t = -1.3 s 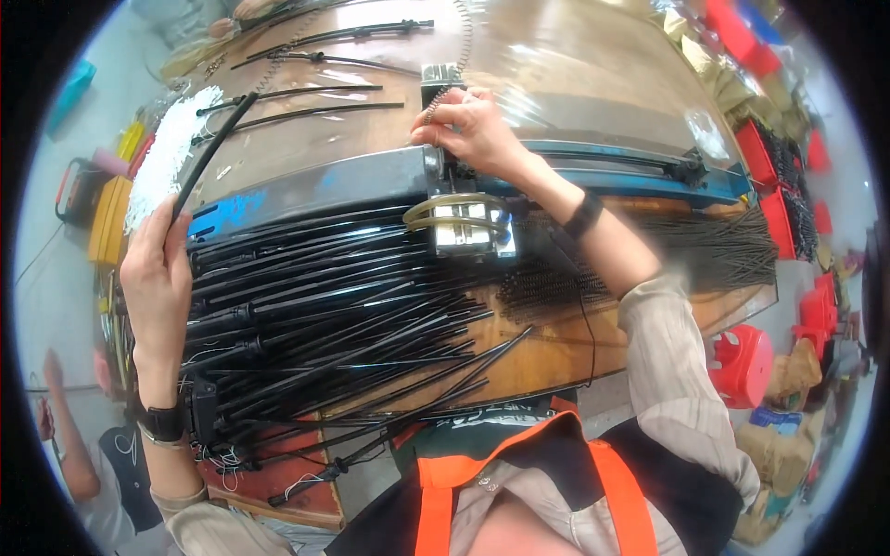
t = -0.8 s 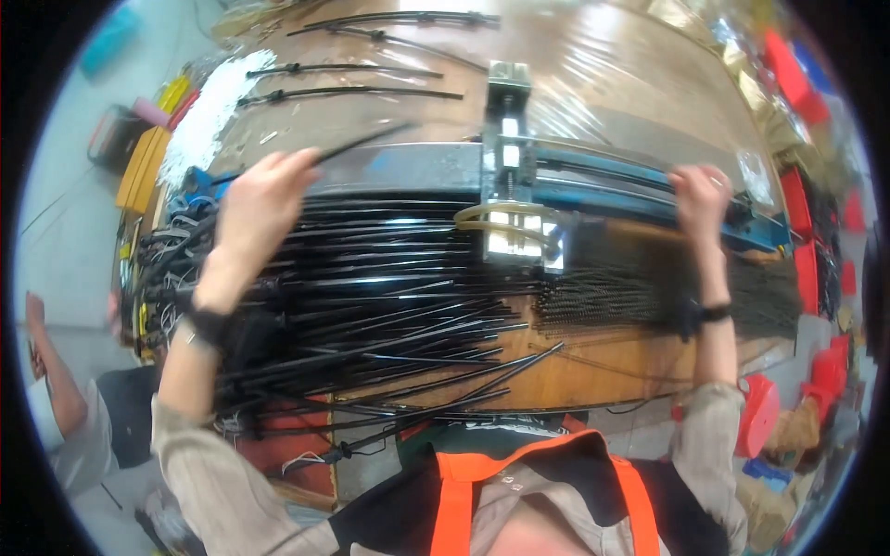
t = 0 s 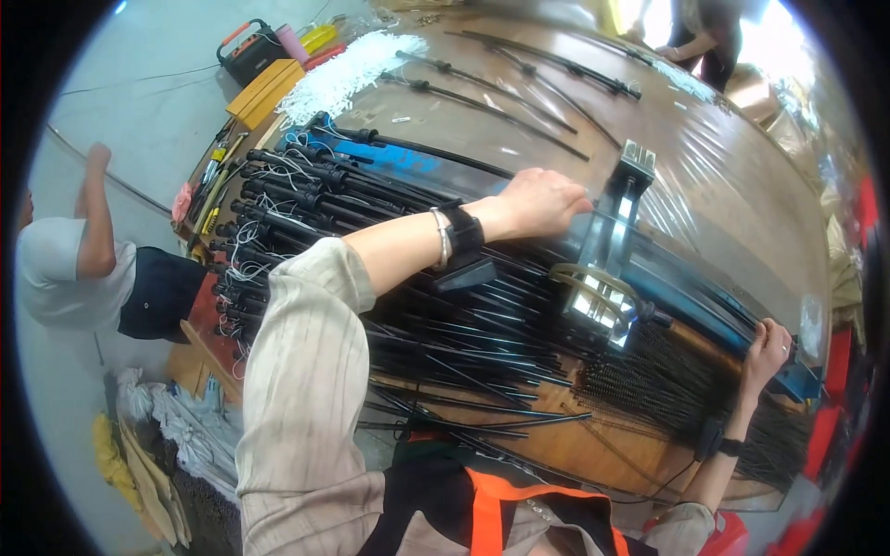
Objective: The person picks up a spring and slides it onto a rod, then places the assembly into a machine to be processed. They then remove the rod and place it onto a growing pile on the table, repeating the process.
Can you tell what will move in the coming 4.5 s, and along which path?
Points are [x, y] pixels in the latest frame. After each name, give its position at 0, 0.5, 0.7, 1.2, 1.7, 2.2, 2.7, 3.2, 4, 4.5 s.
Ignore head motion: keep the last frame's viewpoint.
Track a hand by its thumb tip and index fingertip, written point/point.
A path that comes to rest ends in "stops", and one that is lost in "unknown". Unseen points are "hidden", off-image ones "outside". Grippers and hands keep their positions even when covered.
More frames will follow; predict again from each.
black rod with plastic fittings: [452, 157] [480, 167] [474, 169] [480, 158] hidden hidden hidden [493, 109] stops
black rod with plastic fittings: hidden hidden hidden hidden hidden hidden [411, 359] [552, 294] [608, 245] [541, 233]
long coil spring: hidden hidden hidden hidden hidden hidden hidden hidden [733, 417] [732, 335]
left hand: [586, 208]/[568, 204] [570, 199]/[560, 198] [568, 198]/[556, 197] [568, 184]/[564, 178] [471, 352]/[497, 308] [477, 358]/[503, 345] [503, 384]/[538, 365] [560, 340]/[584, 332] [627, 283]/[673, 297] [558, 243]/[613, 246]
right hand: [761, 324]/[765, 322] [685, 344]/[693, 326] [664, 344]/[672, 326] [652, 334]/[660, 325] [613, 413]/[611, 399] [582, 391]/[580, 381] [580, 389]/[581, 371] [646, 380]/[677, 357] [688, 357]/[712, 336] [686, 320]/[701, 300]

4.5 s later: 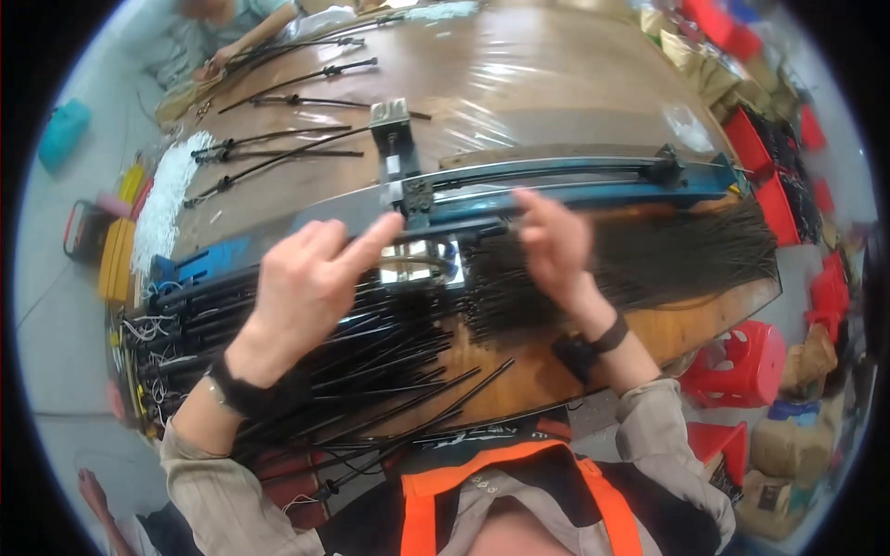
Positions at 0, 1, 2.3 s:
black rod with plastic fittings: [313, 254] [179, 288] [256, 231]
long coil spring: [582, 198] [377, 73] [537, 172]
left hand: [337, 249]/[378, 217] [191, 273]/[184, 256] [376, 193]/[365, 197]
right hand: [520, 220]/[518, 193] [360, 169]/[367, 166] [626, 163]/[628, 160]

